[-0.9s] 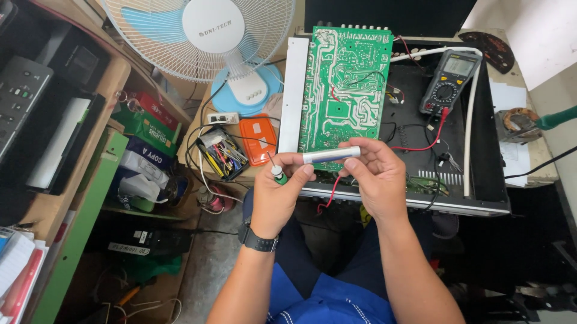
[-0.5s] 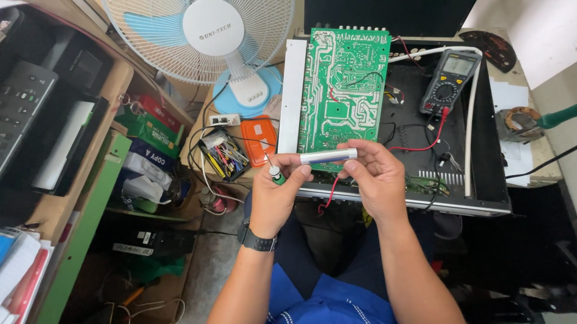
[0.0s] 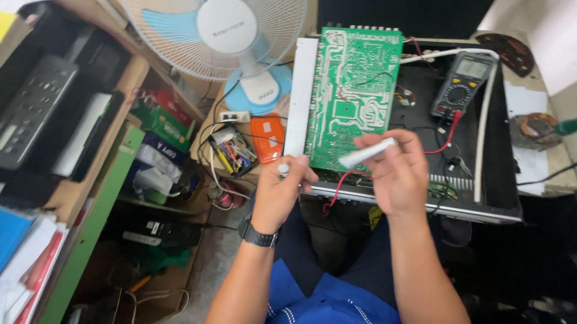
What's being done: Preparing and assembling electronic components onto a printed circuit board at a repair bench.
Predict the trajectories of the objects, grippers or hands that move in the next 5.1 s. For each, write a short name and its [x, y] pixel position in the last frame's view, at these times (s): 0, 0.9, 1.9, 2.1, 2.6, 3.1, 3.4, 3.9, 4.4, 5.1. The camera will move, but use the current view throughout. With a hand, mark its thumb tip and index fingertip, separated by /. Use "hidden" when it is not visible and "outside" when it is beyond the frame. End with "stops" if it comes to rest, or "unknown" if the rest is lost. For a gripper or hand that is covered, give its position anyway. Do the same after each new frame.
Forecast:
silver metal tube: [368, 153] [376, 137] [380, 130] [379, 128] [389, 121] [382, 125] [380, 126] [350, 143] [345, 148] [338, 155]
green-handled needle tool: [283, 171] [306, 169] [310, 171] [313, 172] [317, 174] [316, 173] [315, 173] [310, 173] stops
left hand: [304, 156]/[314, 174] [305, 176]/[304, 154] [306, 178]/[306, 160] [308, 179]/[310, 161] [313, 180]/[314, 164] [312, 181]/[313, 164] [311, 179]/[312, 165] stops
right hand: [392, 145]/[389, 133] [375, 143]/[377, 131] [386, 135]/[372, 112] [384, 131]/[374, 113] [392, 129]/[381, 104] [382, 135]/[379, 107] [378, 138]/[376, 109] [348, 153]/[347, 129] [344, 157]/[343, 135] [334, 164]/[334, 147]

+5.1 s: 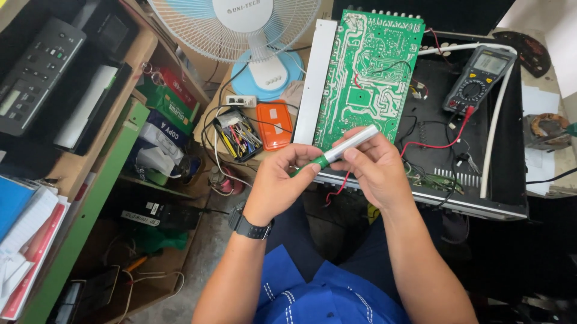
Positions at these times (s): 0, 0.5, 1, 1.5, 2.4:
silver metal tube: [352, 143] [353, 145] [354, 149] [362, 151] [357, 148]
green-handled needle tool: [319, 162] [319, 165] [323, 167] stops
right hand: [346, 152]/[347, 135] [344, 153]/[347, 154] [345, 159]/[344, 142] [350, 148]/[353, 158] [349, 155]/[349, 145]

